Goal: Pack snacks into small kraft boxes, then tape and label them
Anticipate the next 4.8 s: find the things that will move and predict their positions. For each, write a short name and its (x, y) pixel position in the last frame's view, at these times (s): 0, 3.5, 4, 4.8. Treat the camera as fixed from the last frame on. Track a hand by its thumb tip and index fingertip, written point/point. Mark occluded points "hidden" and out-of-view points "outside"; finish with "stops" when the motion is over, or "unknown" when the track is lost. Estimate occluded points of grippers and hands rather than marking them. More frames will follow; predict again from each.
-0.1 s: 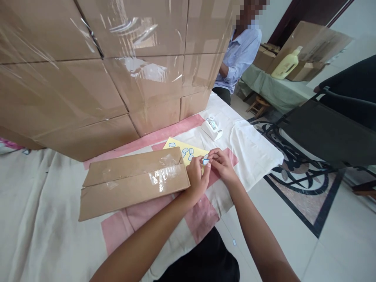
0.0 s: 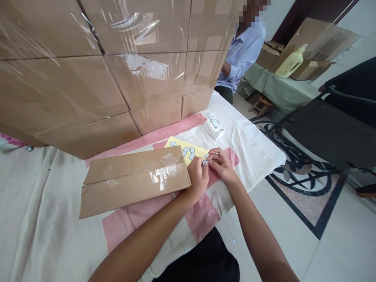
taped kraft box: (136, 181) (129, 177) (126, 179) (295, 174)
small blue-edged white label: (205, 162) (180, 171) (236, 179) (324, 191)
right hand: (209, 160)/(210, 154) (183, 165)/(174, 153) (181, 193)/(175, 146) (294, 188)/(337, 188)

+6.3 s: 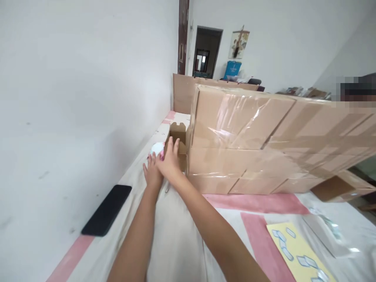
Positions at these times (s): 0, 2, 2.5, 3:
open kraft box with flaps: (179, 146) (162, 158) outside outside
right hand: (159, 154)/(172, 137) (148, 168)/(157, 154) outside unknown

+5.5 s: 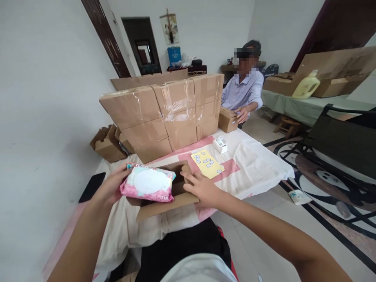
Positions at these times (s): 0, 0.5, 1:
open kraft box with flaps: (167, 194) (167, 188) (160, 185)
right hand: (194, 196)/(186, 188) (195, 194)/(188, 187) (186, 189)/(184, 184)

